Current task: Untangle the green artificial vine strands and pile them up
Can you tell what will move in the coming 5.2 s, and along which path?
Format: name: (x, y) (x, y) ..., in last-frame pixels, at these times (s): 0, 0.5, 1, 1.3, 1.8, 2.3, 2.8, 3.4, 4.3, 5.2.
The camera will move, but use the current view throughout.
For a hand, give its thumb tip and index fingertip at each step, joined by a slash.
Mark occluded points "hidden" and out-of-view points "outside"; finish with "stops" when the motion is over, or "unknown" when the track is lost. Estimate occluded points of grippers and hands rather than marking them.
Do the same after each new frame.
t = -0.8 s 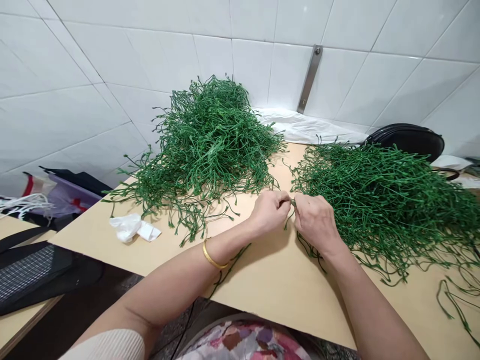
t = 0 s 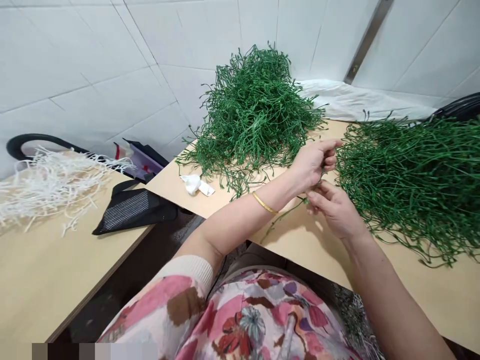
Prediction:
long green artificial vine strand: (287, 213) outside hidden hidden hidden hidden hidden hidden hidden hidden
left hand: (341, 144)/(343, 146) (289, 181)/(287, 184) (304, 185)/(297, 191) (293, 167)/(287, 170) (296, 161)/(301, 155) (291, 159)/(287, 162) (291, 145)/(290, 131) (288, 143)/(288, 154) (289, 135)/(286, 132) (281, 134)/(278, 133)
right hand: (307, 193)/(305, 188) (444, 309)/(423, 293) (385, 282)/(370, 266) (323, 145)/(320, 153) (294, 120)/(299, 130) (305, 109)/(312, 120) (297, 164)/(302, 159) (332, 163)/(334, 156) (308, 144)/(311, 144) (320, 163)/(328, 176)

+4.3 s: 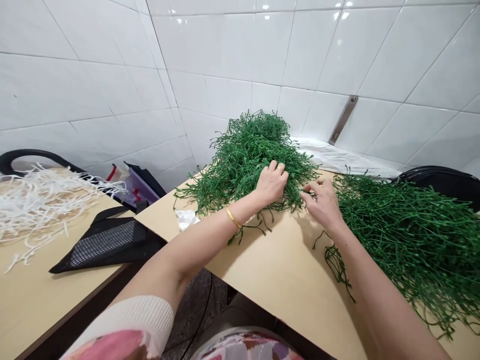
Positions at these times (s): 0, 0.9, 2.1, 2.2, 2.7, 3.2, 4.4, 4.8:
tangled green artificial vine sprig: hidden (307, 214) (292, 252) (293, 255) (284, 246) (284, 246) (316, 239) (337, 244)
left hand: (286, 182)/(283, 179) (279, 180)/(276, 179) (270, 187)/(277, 181) (271, 194)/(266, 196) (289, 227)/(284, 227) (274, 212)/(273, 217) (322, 237)/(314, 231) (297, 193)/(291, 198)
right hand: (303, 192)/(305, 192) (314, 211)/(321, 223) (297, 247)/(297, 230) (299, 252)/(298, 231) (339, 258)/(334, 242) (330, 256)/(330, 257) (322, 225)/(321, 228) (342, 217)/(342, 224)

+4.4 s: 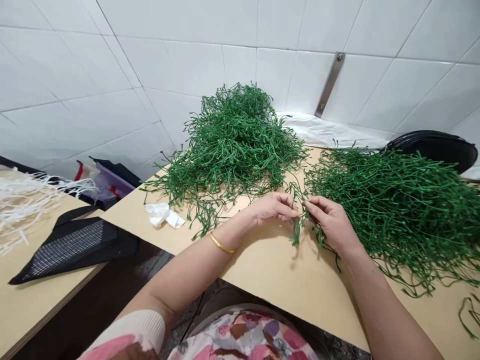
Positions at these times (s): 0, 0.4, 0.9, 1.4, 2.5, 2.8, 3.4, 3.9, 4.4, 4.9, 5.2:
tangled green artificial vine sprig: (299, 218) (319, 222) (311, 223) (295, 214) (290, 217) (294, 208) (287, 223) (286, 211) (291, 218) (288, 213) (292, 213)
left hand: (302, 216)/(295, 211) (275, 173)/(269, 178) (289, 185)/(287, 191) (296, 203)/(290, 203) (291, 203)/(288, 202) (290, 196)/(285, 197) (292, 206)/(289, 203) (290, 196)/(286, 196) (293, 205)/(286, 197) (293, 200)/(290, 195) (297, 199)/(292, 197)
right hand: (303, 204)/(302, 207) (323, 194)/(324, 201) (312, 199)/(310, 198) (307, 202)/(302, 198) (294, 211)/(288, 199) (307, 211)/(296, 203) (290, 219)/(287, 200) (305, 211)/(296, 209) (298, 220)/(289, 211) (294, 216)/(291, 211) (298, 213)/(293, 213)

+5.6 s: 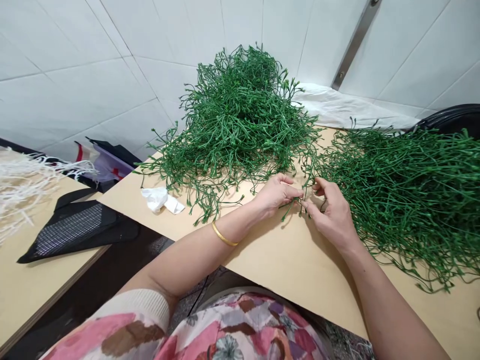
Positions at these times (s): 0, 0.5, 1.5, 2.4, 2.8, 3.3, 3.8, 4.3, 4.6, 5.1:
left hand: (303, 194)/(294, 183) (309, 196)/(310, 194) (304, 189)/(307, 185) (305, 197)/(305, 188) (301, 200)/(306, 194) (304, 200)/(309, 191) (303, 201)/(313, 193) (306, 199)/(310, 187) (309, 201)/(313, 185) (307, 200)/(312, 189)
right hand: (307, 202)/(311, 180) (318, 196)/(310, 185) (306, 202)/(305, 191) (307, 202)/(304, 201) (319, 198)/(315, 200) (313, 202)/(309, 203) (316, 200)/(310, 198) (323, 202)/(309, 192) (314, 196)/(305, 196) (311, 200)/(300, 200)

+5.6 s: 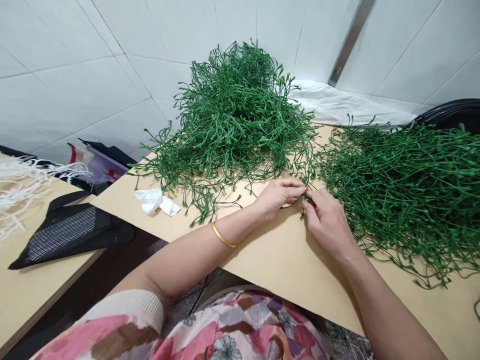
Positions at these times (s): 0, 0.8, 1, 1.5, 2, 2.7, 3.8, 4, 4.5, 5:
tangled green artificial vine sprig: (304, 199) (290, 198) (293, 197) (295, 194) hidden hidden hidden hidden hidden hidden
tangled green artificial vine sprig: hidden hidden hidden hidden hidden (296, 187) (303, 196) (303, 197) stops
left hand: (310, 190)/(308, 191) (296, 175)/(303, 178) (299, 180)/(307, 180) (299, 182)/(306, 183) (299, 182)/(295, 187) (292, 178)/(291, 180) (303, 183)/(304, 185) (305, 189)/(300, 189) (307, 186)/(297, 189) (308, 191)/(301, 192)
right hand: (307, 202)/(301, 202) (298, 209)/(291, 212) (315, 190)/(310, 189) (298, 201)/(293, 201) (352, 187)/(376, 174) (317, 200)/(312, 197) (315, 192)/(304, 187) (315, 191)/(304, 190) (312, 195)/(307, 193) (309, 196)/(303, 194)

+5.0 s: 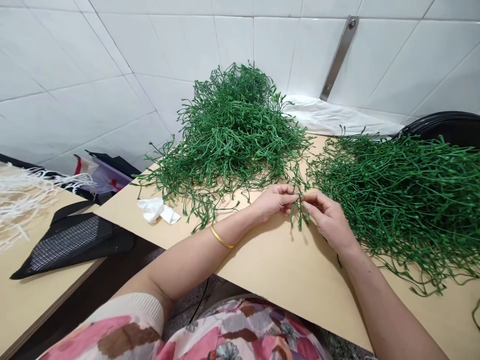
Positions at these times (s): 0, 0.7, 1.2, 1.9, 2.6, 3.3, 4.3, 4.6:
left hand: (302, 199)/(296, 200) (306, 204)/(299, 208) (302, 200)/(295, 200) (303, 207)/(300, 207) (303, 211)/(296, 208) (301, 202)/(296, 200) stops
right hand: (303, 204)/(298, 201) (304, 200)/(302, 205) (316, 194)/(311, 209) (303, 203)/(297, 205) (299, 202)/(305, 217) (326, 191)/(326, 202) (300, 202)/(297, 212) (301, 206)/(299, 210)

